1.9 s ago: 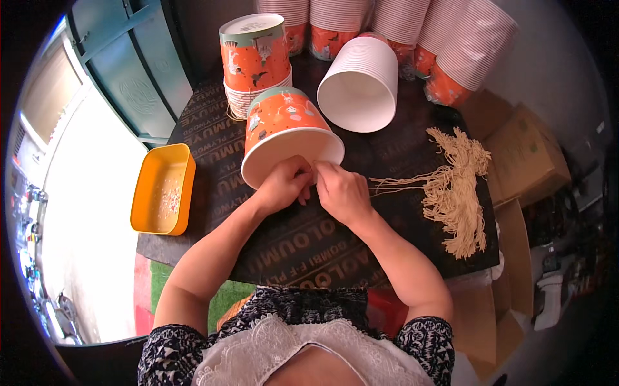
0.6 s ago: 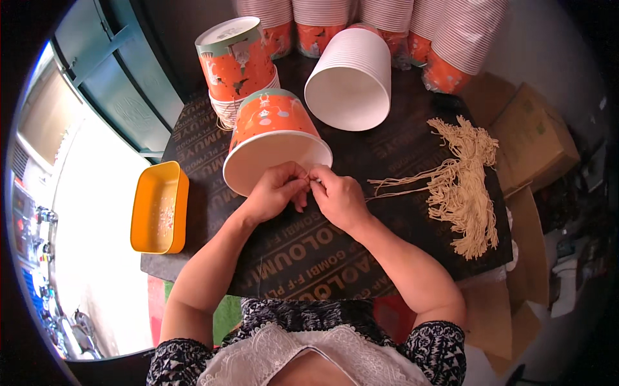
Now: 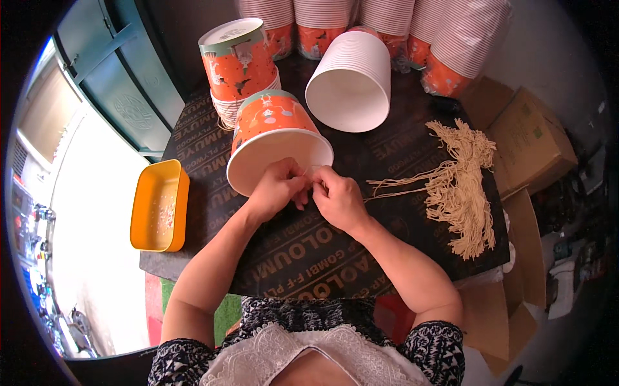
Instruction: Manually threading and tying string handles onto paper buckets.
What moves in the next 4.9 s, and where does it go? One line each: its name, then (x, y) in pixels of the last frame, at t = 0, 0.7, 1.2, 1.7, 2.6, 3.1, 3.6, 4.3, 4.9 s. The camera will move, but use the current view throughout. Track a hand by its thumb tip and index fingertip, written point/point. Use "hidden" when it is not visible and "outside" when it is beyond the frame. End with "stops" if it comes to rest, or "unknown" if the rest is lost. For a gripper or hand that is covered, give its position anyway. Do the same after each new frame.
beige string handle: (370, 198) (372, 198) (371, 197) (371, 197) (321, 239) (321, 238) stops
right hand: (314, 183)/(316, 179) (317, 182)/(314, 173) (315, 183)/(316, 177) (319, 181)/(314, 175) (324, 179)/(332, 178) (319, 174)/(311, 165) (316, 179)/(312, 173) (316, 178)/(317, 174) (319, 183)/(320, 178)

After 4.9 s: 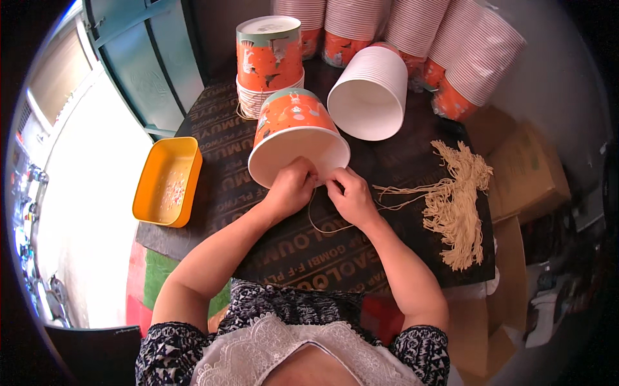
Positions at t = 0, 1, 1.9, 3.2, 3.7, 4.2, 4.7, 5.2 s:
beige string handle: (328, 232) (337, 220) (342, 211) (337, 214) (336, 220) (337, 219) stops
left hand: (312, 177)/(312, 174) (321, 175)/(318, 177) (325, 169)/(324, 174) (323, 164)/(323, 174) (334, 181)/(329, 186) (329, 176)/(328, 173) (326, 170)/(326, 170) (324, 163)/(326, 170)
right hand: (329, 182)/(331, 177) (333, 191)/(332, 186) (338, 186)/(338, 181) (334, 182)/(329, 174) (337, 190)/(327, 177) (335, 194)/(326, 184) (334, 193)/(325, 183) (333, 178)/(339, 168)

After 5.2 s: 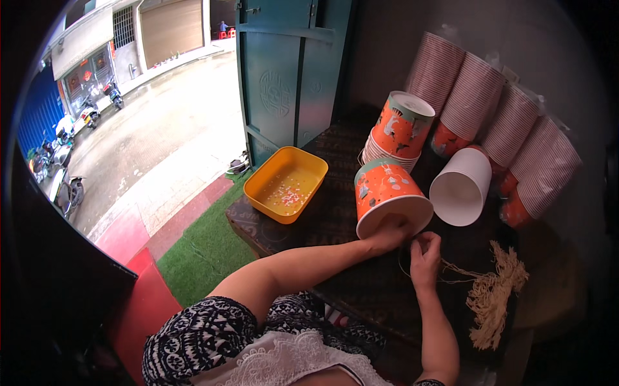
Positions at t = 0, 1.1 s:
beige string handle: (404, 271) (427, 254)
right hand: (415, 241)/(421, 236) (437, 241)/(434, 236)

